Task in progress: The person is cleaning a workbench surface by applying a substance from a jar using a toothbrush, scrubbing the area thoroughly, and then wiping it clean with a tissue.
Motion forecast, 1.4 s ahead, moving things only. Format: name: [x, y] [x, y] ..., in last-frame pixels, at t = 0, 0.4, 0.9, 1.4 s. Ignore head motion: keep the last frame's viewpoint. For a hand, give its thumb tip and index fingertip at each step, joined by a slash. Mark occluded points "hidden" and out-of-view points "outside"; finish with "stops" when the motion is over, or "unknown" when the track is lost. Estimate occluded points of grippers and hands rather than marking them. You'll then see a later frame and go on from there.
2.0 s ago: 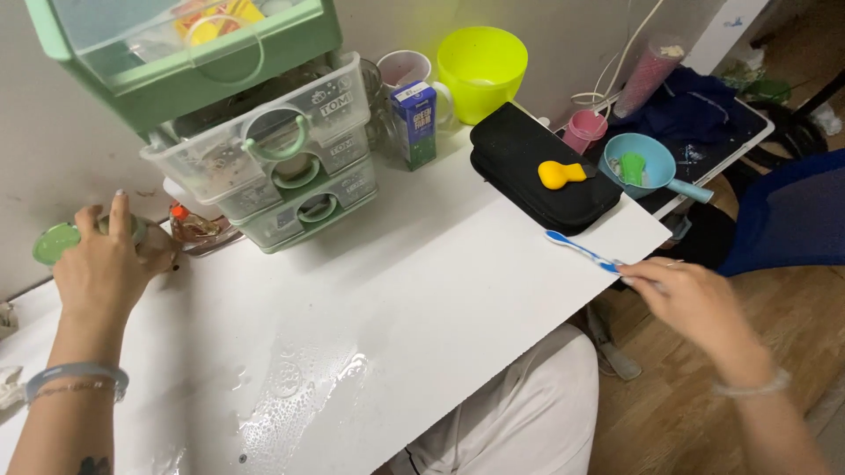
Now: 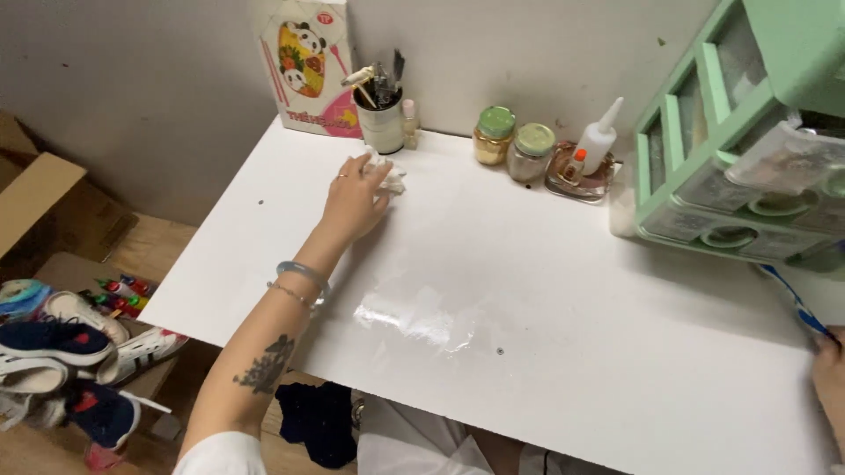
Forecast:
blue and white toothbrush: [800, 307] [789, 284] [813, 303] [813, 303]
crumpled white tissue: [392, 182] [419, 200] [549, 420] outside
left hand: [386, 196]/[390, 163] [410, 201]/[416, 194] [507, 436]/[514, 426] outside
right hand: [818, 335]/[820, 337] [814, 305]/[819, 309] outside/[572, 438] outside

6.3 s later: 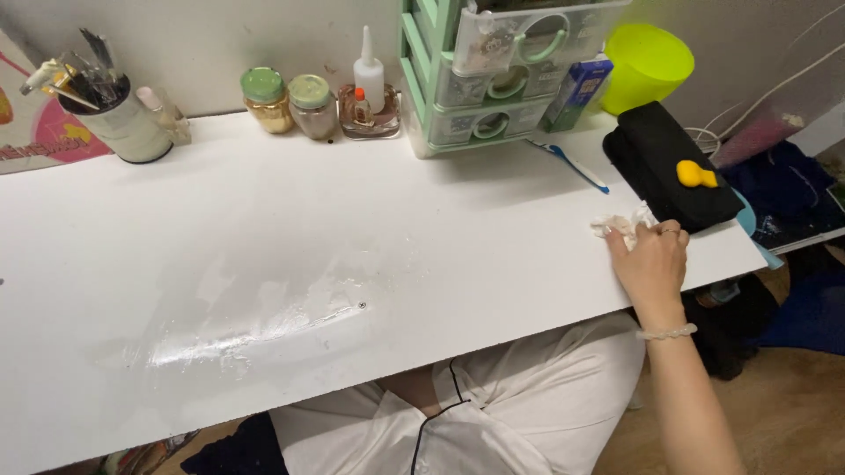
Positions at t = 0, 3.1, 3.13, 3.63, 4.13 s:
crumpled white tissue: [623, 226] [199, 278] [197, 279] [380, 172] [235, 252]
right hand: [620, 233]/[640, 227] [234, 276]/[230, 277] [227, 279]/[224, 282] [397, 187]/[396, 184] [256, 245]/[249, 236]

